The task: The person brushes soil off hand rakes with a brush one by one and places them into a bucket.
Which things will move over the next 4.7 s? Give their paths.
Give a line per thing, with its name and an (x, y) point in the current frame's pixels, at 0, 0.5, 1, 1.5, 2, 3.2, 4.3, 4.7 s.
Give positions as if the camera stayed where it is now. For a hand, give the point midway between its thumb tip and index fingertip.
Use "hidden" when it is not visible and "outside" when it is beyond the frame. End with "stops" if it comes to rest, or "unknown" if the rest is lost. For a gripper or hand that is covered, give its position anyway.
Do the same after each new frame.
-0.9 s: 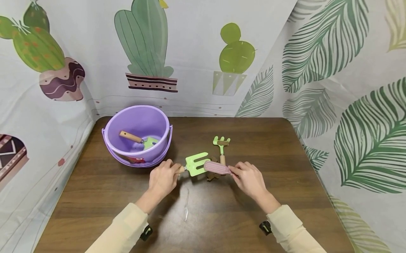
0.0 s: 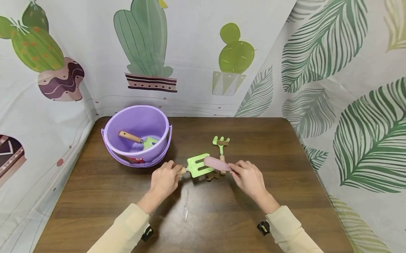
pink brush: (222, 166) (210, 168) (214, 167) (219, 163) (215, 168) (229, 160) (231, 158) (230, 157)
left hand: (181, 172) (186, 172) (187, 172) (185, 172) (187, 172) (182, 175) (185, 177) (188, 176)
right hand: (232, 169) (220, 171) (224, 170) (228, 167) (225, 170) (239, 164) stops

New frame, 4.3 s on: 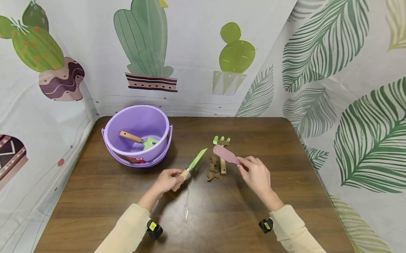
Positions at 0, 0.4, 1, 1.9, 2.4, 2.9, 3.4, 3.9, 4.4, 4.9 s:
pink brush: (232, 157) (230, 157) (222, 157) (208, 161) (210, 162) (214, 162) (219, 162) (214, 161) (213, 161) (219, 162)
left hand: (185, 177) (188, 176) (195, 173) (199, 173) (199, 174) (198, 175) stops
right hand: (240, 162) (238, 161) (231, 161) (217, 165) (218, 166) (223, 166) (227, 166) (223, 165) (221, 165) (227, 166)

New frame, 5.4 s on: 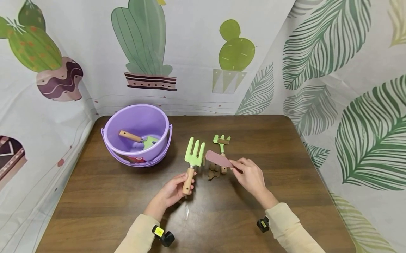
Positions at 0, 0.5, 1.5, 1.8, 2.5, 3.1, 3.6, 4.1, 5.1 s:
green three-pronged hand fork with wooden handle: (192, 162) (192, 163) (189, 162) (186, 161) (184, 158) (181, 154) (176, 142) (162, 128) (139, 125)
pink brush: (224, 162) (226, 162) (231, 163) (233, 163) (235, 162) (237, 162) (239, 162) (240, 161) (245, 160)
left hand: (193, 175) (192, 175) (183, 174) (180, 171) (176, 166) (171, 161) (165, 148) (151, 136) (128, 133)
right hand: (232, 166) (234, 166) (240, 168) (242, 168) (244, 167) (245, 167) (247, 167) (249, 166) (254, 166)

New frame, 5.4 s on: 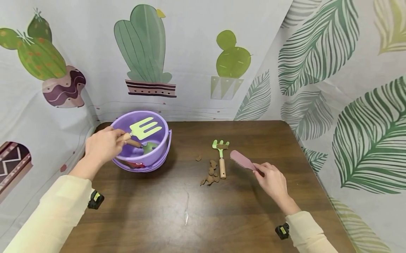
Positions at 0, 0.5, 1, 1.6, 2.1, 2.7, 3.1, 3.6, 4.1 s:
green three-pronged hand fork with wooden handle: (136, 131) (134, 133) (134, 136) (136, 137) (140, 139) (141, 150) stops
left hand: (125, 139) (124, 138) (128, 137) (129, 138) (136, 139) (138, 145) (138, 141) (152, 136) (178, 139)

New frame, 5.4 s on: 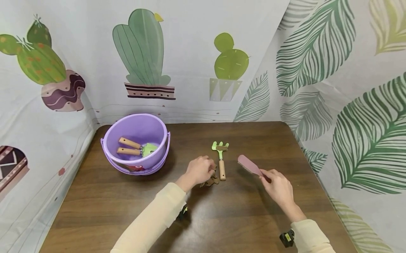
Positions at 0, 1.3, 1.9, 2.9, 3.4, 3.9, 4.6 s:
pink brush: (254, 169) (257, 172) stops
small green hand rake with wooden handle: (221, 158) (221, 157) (221, 156) (219, 154) (216, 153) (215, 153) (212, 153)
left hand: (215, 171) (226, 169) (225, 168) (218, 164) (215, 160) (211, 158) (207, 160)
right hand: (263, 175) (265, 178) stops

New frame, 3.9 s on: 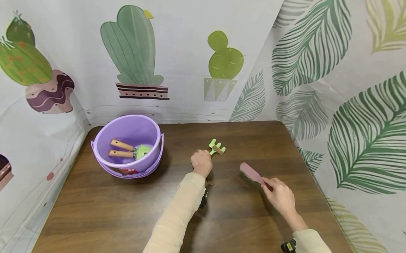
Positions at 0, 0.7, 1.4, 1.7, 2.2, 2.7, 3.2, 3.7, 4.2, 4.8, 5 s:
pink brush: (256, 176) (254, 174) (249, 170) (246, 169) (239, 165) (227, 162) (217, 160) (211, 160) (205, 161) (203, 164) (202, 164)
small green hand rake with wooden handle: (211, 154) (207, 154) (201, 158) (197, 161) (192, 164) (186, 170) (184, 172) (187, 172) (188, 170) stops
left hand: (207, 159) (202, 161) (191, 165) (188, 167) (182, 172) (177, 179) (176, 181) (179, 182) (183, 180) stops
right hand: (265, 183) (263, 181) (257, 177) (254, 175) (247, 172) (236, 167) (226, 165) (220, 164) (214, 166) (211, 169) (210, 170)

